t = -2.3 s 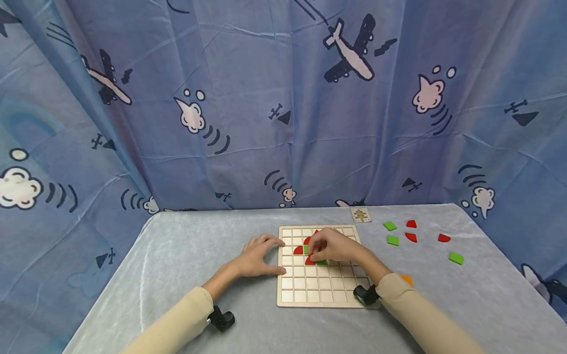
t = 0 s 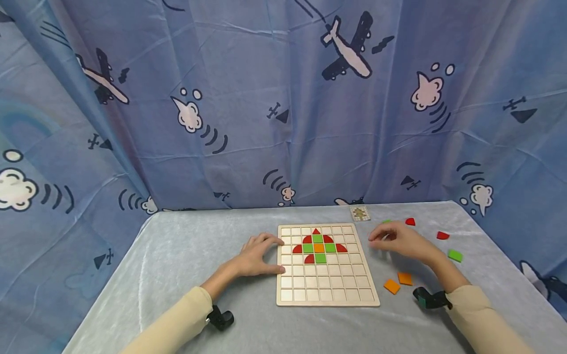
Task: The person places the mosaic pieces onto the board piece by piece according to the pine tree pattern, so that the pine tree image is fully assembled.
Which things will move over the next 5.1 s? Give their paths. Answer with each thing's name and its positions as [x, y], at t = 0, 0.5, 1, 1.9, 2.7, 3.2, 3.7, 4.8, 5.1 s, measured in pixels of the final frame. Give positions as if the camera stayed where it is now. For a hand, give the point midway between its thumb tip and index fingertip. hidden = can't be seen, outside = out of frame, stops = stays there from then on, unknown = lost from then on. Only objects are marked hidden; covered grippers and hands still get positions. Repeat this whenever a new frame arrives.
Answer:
red quarter-circle tile: [409, 235] [409, 235] [409, 235] [409, 234] [406, 236] [393, 239] [383, 243] [364, 253] [359, 253]
right hand: [379, 243] [413, 235] [420, 234] [418, 236] [414, 239] [403, 240] [393, 243] [373, 248] [369, 250]

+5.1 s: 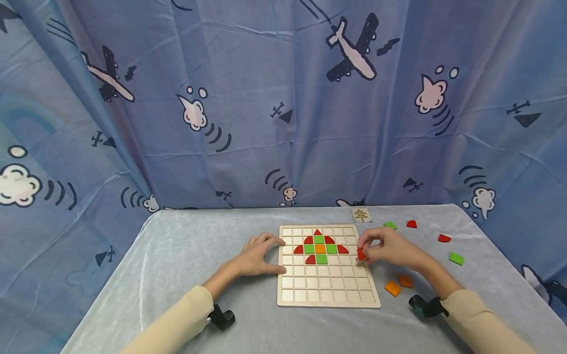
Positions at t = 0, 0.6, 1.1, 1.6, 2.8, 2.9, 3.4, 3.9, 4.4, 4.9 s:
red quarter-circle tile: [361, 254] [347, 251] [341, 253] [337, 256] [333, 259] stops
right hand: [371, 251] [355, 251] [349, 251] [343, 254] [343, 257] [344, 256] [365, 254] [386, 251] [405, 262] [414, 277]

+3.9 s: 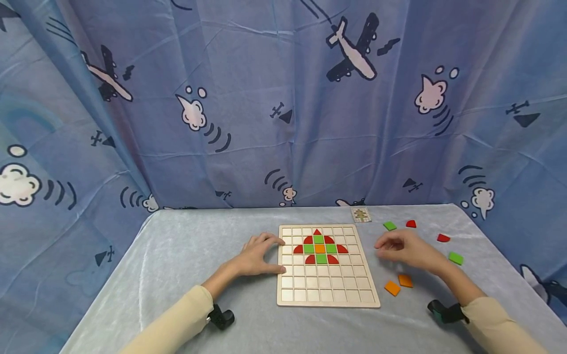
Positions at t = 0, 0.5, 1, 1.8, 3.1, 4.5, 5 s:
orange square tile: [405, 280] [405, 280] [404, 280] [408, 281] [368, 266] [325, 268] [323, 270]
right hand: [385, 251] [404, 263] [413, 277] [415, 280] [379, 264] [335, 266] [333, 268]

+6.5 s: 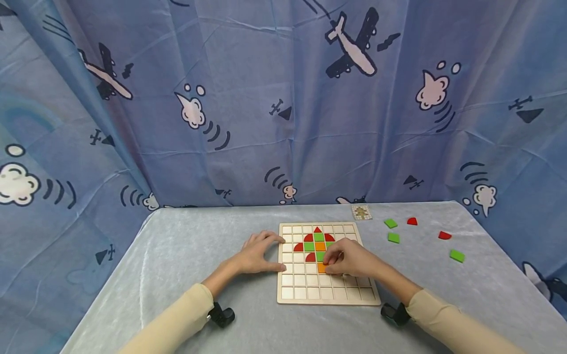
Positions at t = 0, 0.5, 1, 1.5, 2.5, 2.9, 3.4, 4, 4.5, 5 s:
green square tile: [393, 237] [393, 237] [393, 237] [393, 237] [392, 237] [392, 237] [392, 238] [391, 241] [380, 245] [362, 254]
right hand: [335, 268] [351, 259] [385, 245] [399, 241] [400, 235] [400, 238] [401, 236] [401, 238] [391, 243] [373, 251]

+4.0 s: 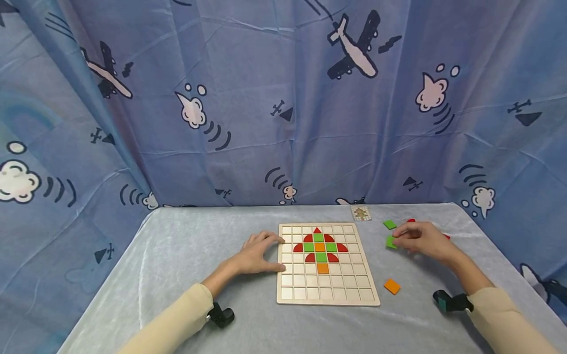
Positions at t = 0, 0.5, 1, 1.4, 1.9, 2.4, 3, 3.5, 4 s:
green square tile: [391, 242] [380, 246] [361, 255] [346, 260] [326, 265] [315, 267] [310, 269] stops
right hand: [401, 239] [391, 244] [372, 252] [356, 256] [337, 262] [325, 266] stops

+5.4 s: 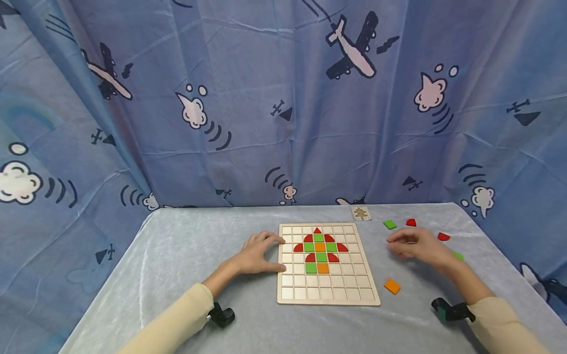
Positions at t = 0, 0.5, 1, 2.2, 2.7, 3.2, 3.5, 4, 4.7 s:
green square tile: [390, 224] [390, 224] [389, 224] [389, 224] [390, 226] [392, 230] [390, 233] [382, 241] [364, 251]
right hand: [395, 244] [404, 230] [399, 223] [396, 224] [397, 223] [400, 225] [398, 229] [390, 238] [374, 249]

